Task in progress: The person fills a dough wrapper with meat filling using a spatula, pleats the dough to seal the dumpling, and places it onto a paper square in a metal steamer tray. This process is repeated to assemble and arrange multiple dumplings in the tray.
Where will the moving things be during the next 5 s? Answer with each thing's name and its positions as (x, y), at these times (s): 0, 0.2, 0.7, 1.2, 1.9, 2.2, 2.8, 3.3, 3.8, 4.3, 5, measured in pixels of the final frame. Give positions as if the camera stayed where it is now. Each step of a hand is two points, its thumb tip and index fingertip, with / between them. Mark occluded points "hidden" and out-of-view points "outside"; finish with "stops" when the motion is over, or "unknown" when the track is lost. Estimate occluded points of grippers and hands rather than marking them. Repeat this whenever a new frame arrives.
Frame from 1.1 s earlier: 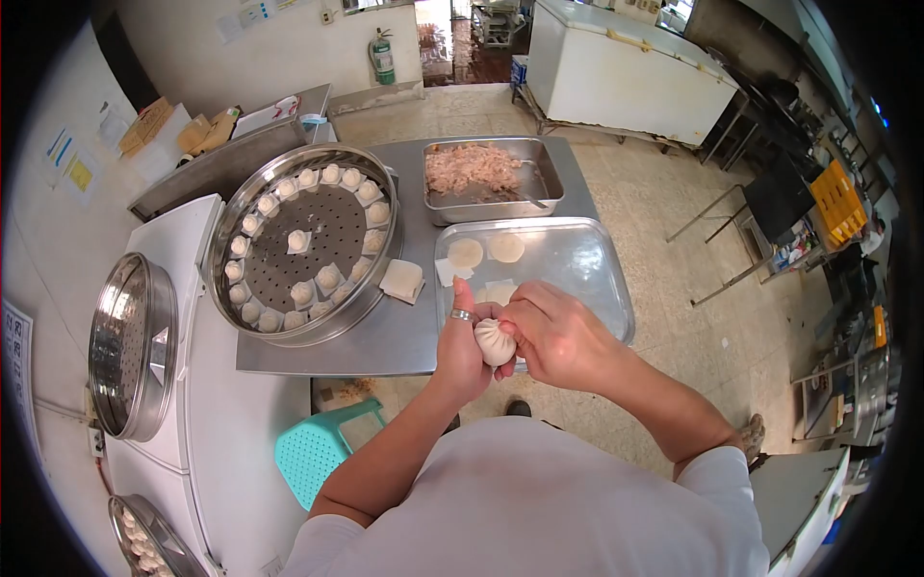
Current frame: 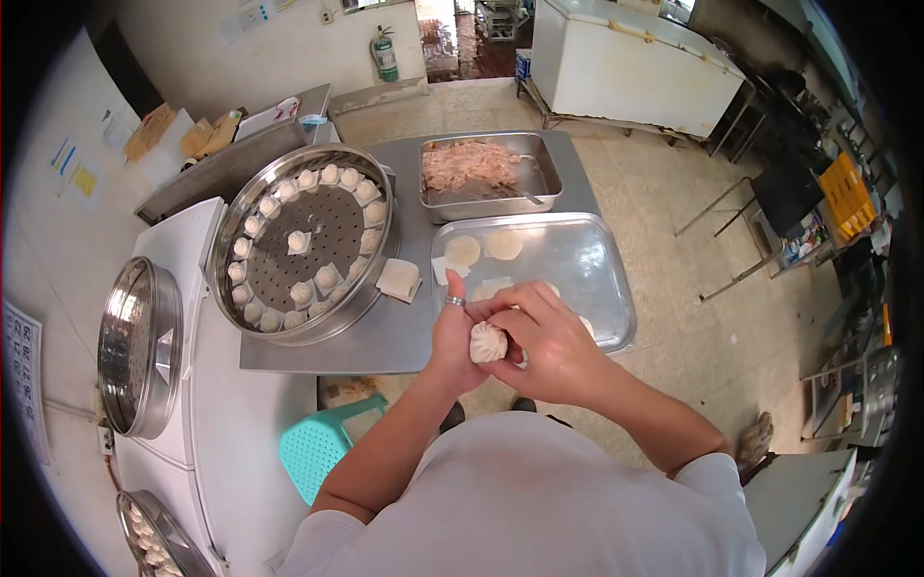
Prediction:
pleated dumpling: (488, 342) (507, 335) (542, 349) (502, 335) (415, 295) (419, 292) (447, 242) (524, 241) (557, 276) (565, 266) (527, 246)
white paper square: (448, 268) (448, 268) (448, 268) (448, 268) (448, 268) (448, 268) (448, 268) (448, 268) (484, 271) (504, 261) (510, 276)
left hand: (441, 273)/(511, 305) (455, 278)/(524, 299) (489, 308)/(547, 317) (459, 292)/(511, 311) (397, 252)/(443, 270) (397, 240)/(449, 264) (426, 241)/(462, 257) (434, 231)/(428, 238) (488, 278)/(473, 282) (494, 249)/(493, 257) (499, 263)/(494, 269)
right hand: (496, 361)/(490, 319) (518, 354)/(518, 314) (551, 364)/(548, 334) (508, 350)/(503, 319) (422, 312)/(403, 271) (418, 306)/(407, 267) (441, 237)/(439, 234) (525, 230)/(514, 233) (558, 267)/(548, 268) (562, 265)/(557, 260) (523, 253)/(526, 238)

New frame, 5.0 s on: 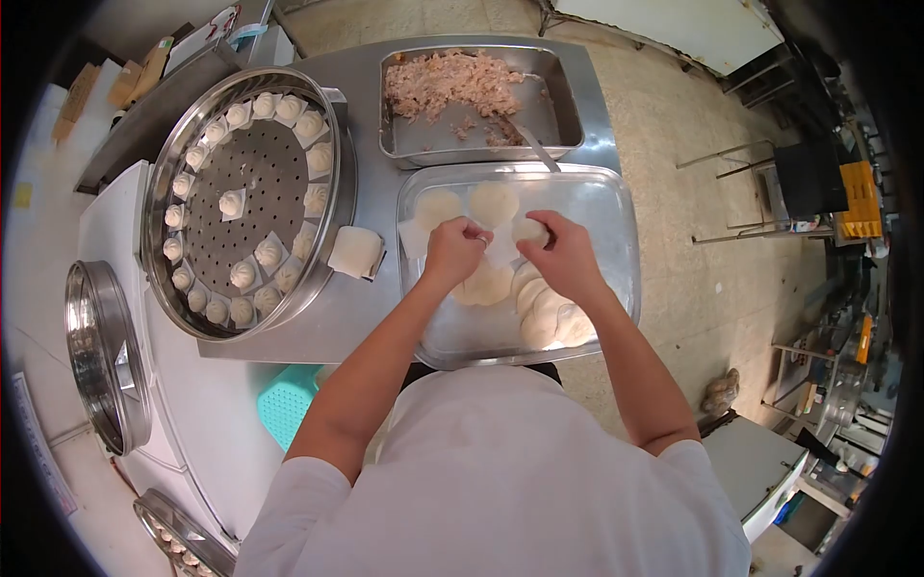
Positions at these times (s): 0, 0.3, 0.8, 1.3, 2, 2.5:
pleated dumpling: (530, 234) (505, 242) (515, 239) (523, 255) (421, 290) (216, 286)
white paper square: (500, 245) (492, 250) (503, 251) (526, 268) (422, 299) (234, 289)
left hand: (487, 234)/(480, 240) (490, 235)/(482, 240) (500, 226)/(505, 235) (503, 239)/(512, 234) (401, 281)/(417, 275) (210, 285)/(220, 274)
right hand: (524, 246)/(529, 219) (506, 254)/(506, 232) (513, 252)/(516, 223) (554, 252)/(540, 247) (415, 290)/(429, 266) (203, 292)/(217, 272)

